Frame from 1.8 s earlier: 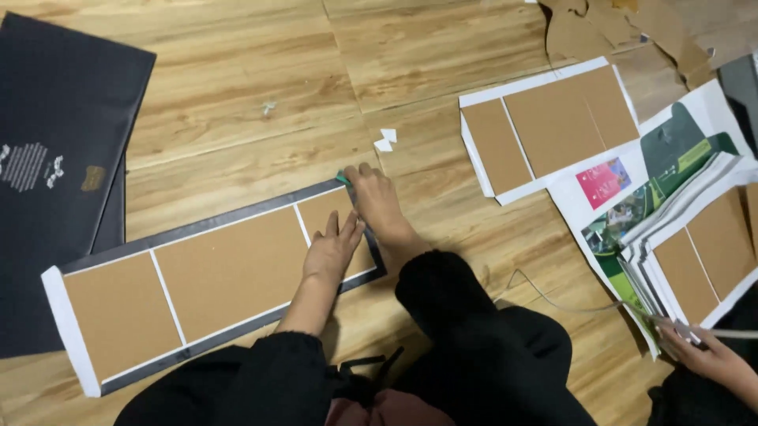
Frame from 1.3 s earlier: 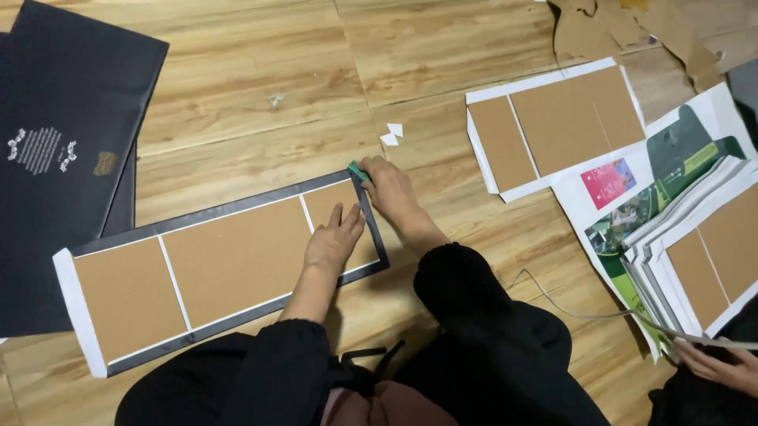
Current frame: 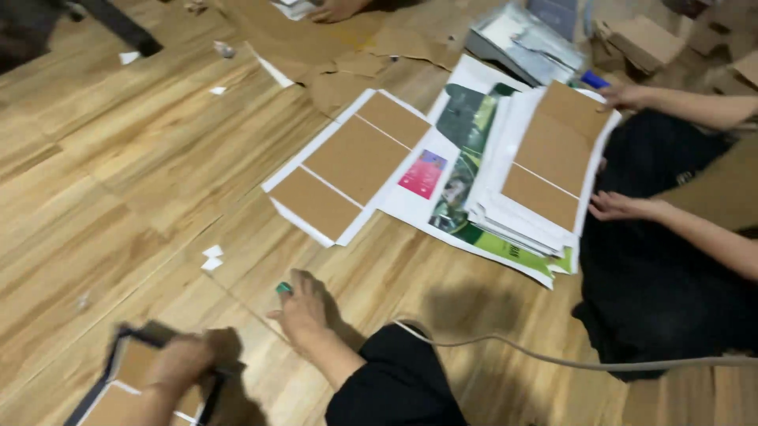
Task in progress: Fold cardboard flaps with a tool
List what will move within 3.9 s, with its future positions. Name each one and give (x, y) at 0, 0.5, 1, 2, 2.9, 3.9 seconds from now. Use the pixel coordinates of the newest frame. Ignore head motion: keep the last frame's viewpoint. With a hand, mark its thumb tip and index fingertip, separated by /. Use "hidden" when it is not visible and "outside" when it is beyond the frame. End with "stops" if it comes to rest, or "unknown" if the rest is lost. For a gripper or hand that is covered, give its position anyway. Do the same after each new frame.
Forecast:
long cardboard cover with black wrap: (112, 408) outside outside outside outside outside
small green folding tool: (284, 290) (277, 294) (269, 298) (269, 298) (196, 330) (185, 303)
right hand: (268, 315)/(280, 298) (278, 271)/(245, 285) (252, 332)/(252, 310) (249, 350)/(239, 316) (223, 330)/(216, 320) (201, 320)/(194, 304)

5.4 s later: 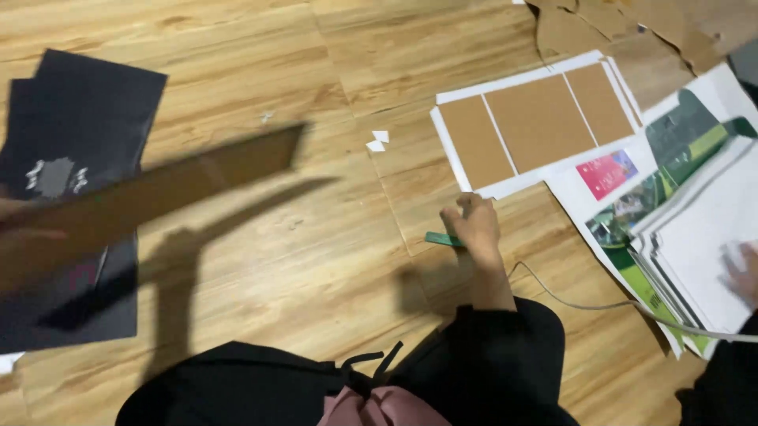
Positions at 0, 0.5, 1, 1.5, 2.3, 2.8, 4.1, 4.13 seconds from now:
long cardboard cover with black wrap: (118, 211) (76, 187) (54, 195) stops
cardboard cover with white flaps: (537, 122) (536, 119) (539, 111) (402, 219) (292, 218) (309, 210) (284, 208) (285, 206)
left hand: (120, 252)/(109, 238) (146, 308)/(130, 267) (248, 299)/(243, 274) (234, 245)/(257, 247) (208, 297)/(223, 297) (299, 323)/(284, 311) (315, 235)/(348, 202) (314, 238)/(347, 200)
right hand: (446, 208)/(461, 200) (470, 195)/(470, 175) (481, 168)/(490, 164) (349, 328)/(349, 318) (355, 295)/(348, 292) (384, 289)/(400, 258) (381, 260)/(366, 223) (381, 260)/(366, 224)

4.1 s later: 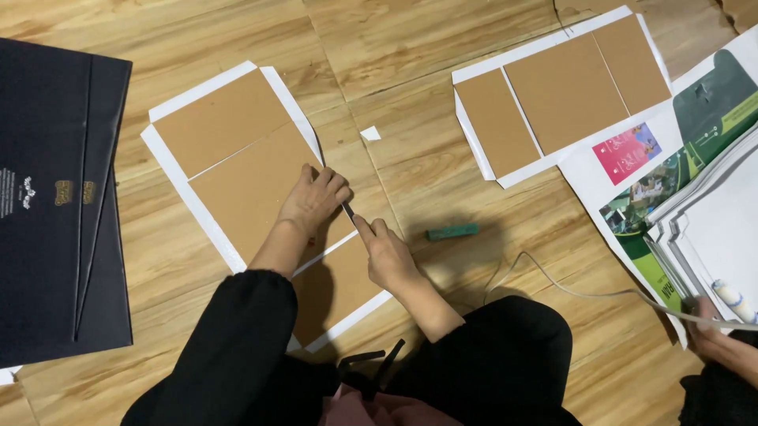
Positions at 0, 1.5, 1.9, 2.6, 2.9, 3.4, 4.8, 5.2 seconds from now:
cardboard cover with white flaps: (270, 205) (261, 213) (257, 211) (259, 212) (254, 212) (268, 233) stops
small green folding tool: (452, 232) (443, 234) (360, 218) (367, 257) (343, 221) (361, 228) (325, 234) (336, 193)
left hand: (305, 234)/(339, 194) (308, 261)/(340, 199) (313, 268)/(331, 209) (310, 266)/(324, 201) (307, 265)/(311, 195) (310, 290)/(321, 215) (299, 271)/(321, 199) (297, 274)/(316, 204)
right hand: (375, 258)/(359, 220) (441, 244)/(444, 219) (378, 231)/(374, 224) (383, 259)/(380, 255) (359, 232)/(356, 225) (364, 242)/(363, 226) (333, 246)/(327, 228) (342, 199)/(329, 187)

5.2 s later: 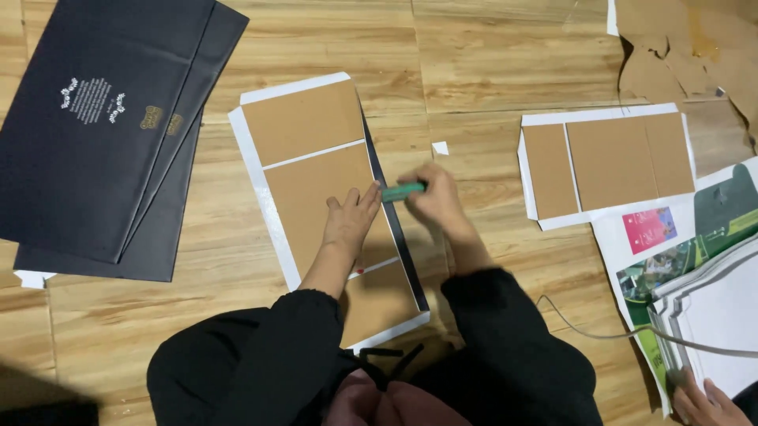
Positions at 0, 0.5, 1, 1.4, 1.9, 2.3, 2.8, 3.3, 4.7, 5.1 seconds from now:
cardboard cover with white flaps: (328, 209) (327, 210) (330, 209) (330, 210) (330, 213) (329, 213) (331, 212) (332, 213) (321, 211) (524, 229)
small green folding tool: (403, 191) (379, 154) (366, 176) (367, 119) (347, 158) (355, 106) (351, 95) (352, 110) (482, 245) (469, 265)
left hand: (344, 255)/(381, 195) (346, 242)/(379, 197) (366, 202)/(375, 196) (368, 206)/(374, 191) (367, 204)/(371, 199) (364, 214)/(373, 199) (366, 210)/(372, 197) (367, 206)/(374, 194) (392, 241)/(397, 243) (446, 255)/(391, 224)
right hand: (407, 197)/(398, 183) (383, 167)/(385, 146) (373, 181)/(364, 164) (370, 133)/(372, 113) (355, 158)/(354, 143) (361, 125)/(363, 105) (355, 112)/(356, 96) (358, 123)/(359, 107) (479, 259)/(487, 247) (496, 245)/(478, 225)

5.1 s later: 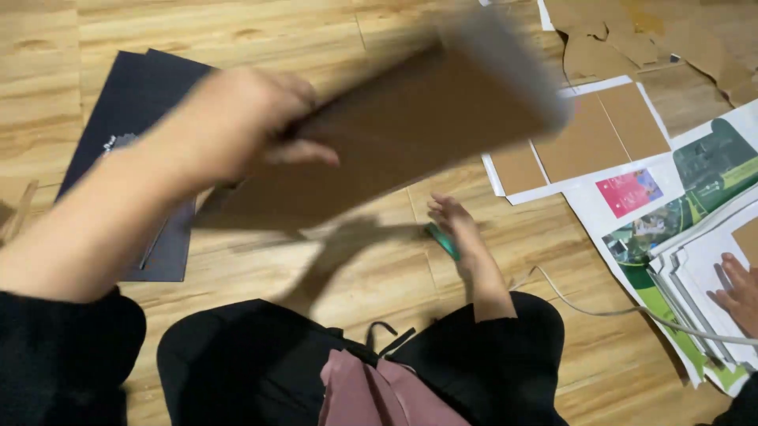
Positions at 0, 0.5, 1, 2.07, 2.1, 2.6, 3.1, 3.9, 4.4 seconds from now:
cardboard cover with white flaps: (385, 136) (295, 207) (293, 205) (293, 207) (292, 208) (286, 216) (285, 218) (280, 224) (279, 224)
small green folding tool: (443, 241) (443, 241) (443, 241) (369, 247) (370, 253) (353, 219) (354, 201) (325, 198) (304, 160)
left hand: (329, 164)/(276, 139) (262, 194)/(195, 145) (352, 217)/(370, 203) (329, 222)/(352, 215) (330, 223)/(351, 216) (312, 255)/(336, 200) (313, 253)/(320, 186) (292, 239)/(291, 172) (284, 235)/(280, 169)
right hand: (445, 206)/(434, 196) (378, 258)/(388, 235) (386, 271)/(389, 236) (382, 250)/(379, 246) (386, 258)/(378, 251) (356, 228)/(363, 219) (354, 214)/(356, 194) (328, 203)/(332, 195) (309, 176)/(308, 161)

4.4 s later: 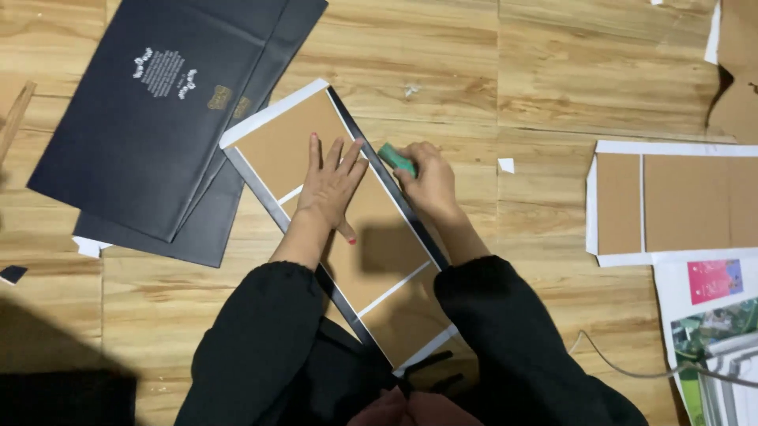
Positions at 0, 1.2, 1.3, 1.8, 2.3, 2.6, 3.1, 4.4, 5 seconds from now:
cardboard cover with white flaps: (349, 231) (342, 240) (339, 237) (346, 240) (345, 237) (361, 260) (369, 266) (356, 289) (339, 266)
small green folding tool: (397, 160) (344, 131) (336, 105) (360, 133) (408, 249) (535, 292) (534, 293) (543, 310) (543, 310)
left hand: (352, 244)/(366, 162) (342, 195)/(359, 168) (341, 197)/(357, 174) (344, 230)/(346, 170) (351, 250)/(311, 178) (351, 283)/(323, 260) (352, 336)/(337, 314) (444, 355)/(445, 333) (462, 273)/(495, 268)
right hand: (395, 178)/(400, 161) (348, 131)/(347, 116) (342, 121)/(342, 108) (359, 149)/(358, 133) (417, 260)/(415, 248) (545, 297)/(552, 291) (549, 294)/(553, 283) (463, 300)/(496, 265) (452, 293)/(473, 266)

